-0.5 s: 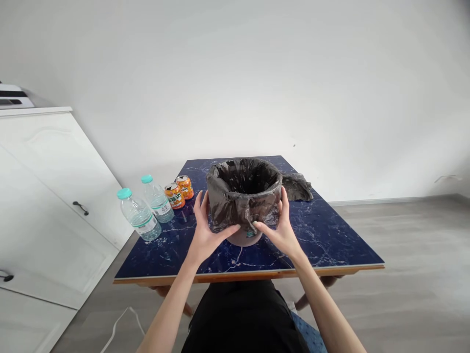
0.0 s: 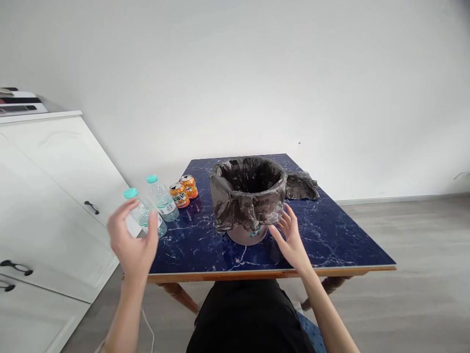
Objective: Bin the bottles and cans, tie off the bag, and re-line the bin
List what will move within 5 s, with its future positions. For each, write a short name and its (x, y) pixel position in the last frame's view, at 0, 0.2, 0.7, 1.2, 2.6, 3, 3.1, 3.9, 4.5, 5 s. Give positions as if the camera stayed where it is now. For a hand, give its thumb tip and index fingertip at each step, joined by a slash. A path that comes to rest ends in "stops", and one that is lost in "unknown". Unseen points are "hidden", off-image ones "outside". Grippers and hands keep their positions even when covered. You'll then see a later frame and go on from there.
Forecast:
clear bottle with teal cap: (147, 215) (147, 215) (143, 220) (197, 154) hidden hidden hidden hidden hidden hidden
clear bottle with teal cap: (163, 200) (163, 200) (163, 200) (163, 200) (163, 200) (163, 201) (160, 200) (254, 162) (257, 186) (257, 186)
left hand: (155, 213)/(141, 202) (140, 196)/(117, 186) (136, 206)/(119, 195) (194, 152)/(171, 119) (174, 152)/(171, 147) (159, 179)/(154, 176) (154, 176)/(150, 174) (260, 156)/(259, 141) (242, 152)/(247, 162) (192, 154)/(193, 153)
right hand: (272, 226)/(286, 204) (274, 226)/(280, 211) (279, 224)/(279, 217) (306, 185)/(306, 179) (239, 154)/(248, 164) (239, 155)/(248, 164) (240, 154)/(249, 165) (242, 160)/(240, 154) (246, 156)/(240, 145) unknown

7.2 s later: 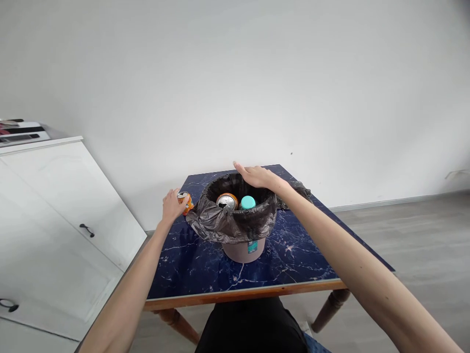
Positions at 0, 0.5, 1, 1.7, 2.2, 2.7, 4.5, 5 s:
translucent black bin liner: (235, 217) (235, 217) (235, 217) (235, 217) (233, 215) (237, 200) (236, 165) (240, 174)
orange soda can: (185, 203) (184, 199) (213, 161) (249, 189) (248, 192) (248, 192) hidden hidden
left hand: (188, 195)/(183, 189) (188, 194)/(180, 187) (213, 164)/(194, 138) (247, 187)/(250, 160) (197, 190)/(202, 208) (196, 172)/(195, 167) (151, 142)/(139, 139) (140, 178)/(126, 170)
right hand: (233, 165)/(238, 172) (237, 171)/(233, 164) (241, 153)/(235, 167) (261, 154)/(252, 171) (271, 185)/(269, 194) (273, 161)/(281, 157) (308, 115)/(319, 104) (340, 140)/(359, 129)

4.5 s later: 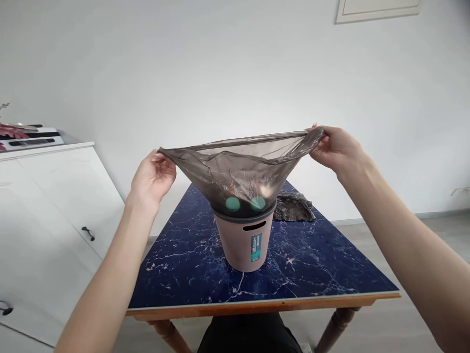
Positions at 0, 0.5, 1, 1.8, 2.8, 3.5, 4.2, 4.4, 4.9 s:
translucent black bin liner: (242, 176) (247, 187) (249, 231) (246, 200) (243, 196) (246, 196) (236, 193) (239, 192) (244, 197)
left hand: (163, 151)/(153, 150) (152, 185)/(140, 177) (160, 224)/(154, 222) (221, 196)/(223, 185) (236, 161)/(234, 177) (248, 186)/(247, 180) (217, 164)/(223, 176) (231, 172)/(235, 184) (247, 186)/(247, 199)
right hand: (310, 131)/(320, 122) (338, 156)/(356, 148) (352, 229)/(345, 224) (278, 208)/(275, 193) (246, 159)/(248, 162) (241, 155)/(236, 174) (247, 159)/(241, 167) (239, 161)/(245, 174) (228, 168)/(226, 186)

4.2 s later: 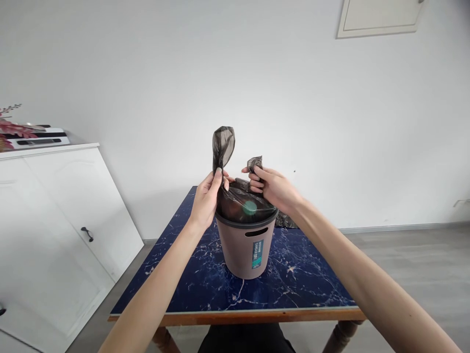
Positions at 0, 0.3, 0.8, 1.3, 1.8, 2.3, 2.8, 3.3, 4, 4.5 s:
translucent black bin liner: (243, 198) (247, 198) (252, 203) (249, 203) (250, 203) (245, 205) (241, 204) (244, 205) (245, 206) (240, 206)
left hand: (223, 169)/(228, 181) (237, 177)/(240, 189) (251, 191)/(250, 204) (245, 189)/(245, 199) (250, 191)/(244, 204) (249, 180)/(250, 188) (239, 179)/(237, 186) (229, 179)/(225, 186) (248, 191)/(250, 197) (231, 184)/(230, 193)
right hand: (252, 165)/(245, 172) (244, 167)/(249, 180) (233, 173)/(231, 191) (248, 188)/(245, 204) (257, 188)/(253, 186) (257, 181)/(250, 190) (251, 196)/(245, 187) (264, 205)/(256, 195) (245, 193)/(245, 189) (253, 200)/(254, 192)

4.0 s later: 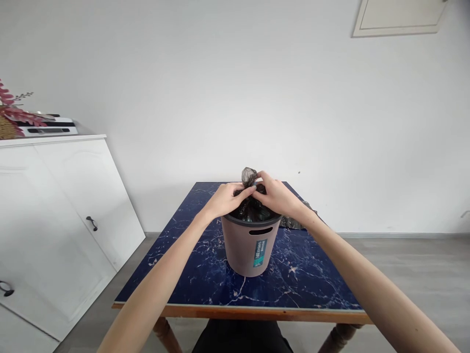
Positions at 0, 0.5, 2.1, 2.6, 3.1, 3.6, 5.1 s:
translucent black bin liner: (251, 203) (243, 203) (314, 140) (348, 205) (346, 231) (340, 232) (322, 244)
left hand: (256, 188)/(257, 195) (238, 180)/(236, 189) (202, 223)/(200, 221) (204, 224)/(202, 221) unknown
right hand: (252, 191)/(252, 186) (260, 198)/(260, 190) (349, 111)/(330, 112) (397, 190)/(401, 196) (395, 218)/(398, 228) (320, 235)/(318, 231) unknown

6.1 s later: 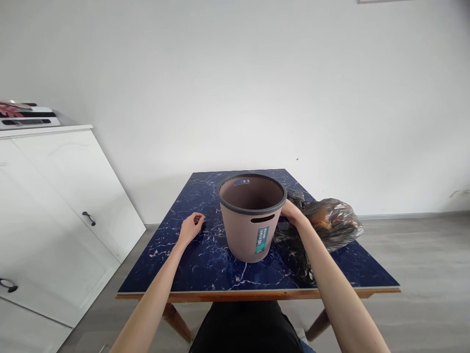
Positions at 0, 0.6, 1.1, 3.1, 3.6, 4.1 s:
crumpled black spare bin bag: (302, 194) (311, 179) hidden (288, 288) (290, 297) (244, 298)
left hand: (205, 218)/(203, 215) (197, 211)/(196, 213) (254, 242)/(259, 239) (253, 284)/(252, 281) (241, 268)/(235, 275) (202, 264)/(182, 226)

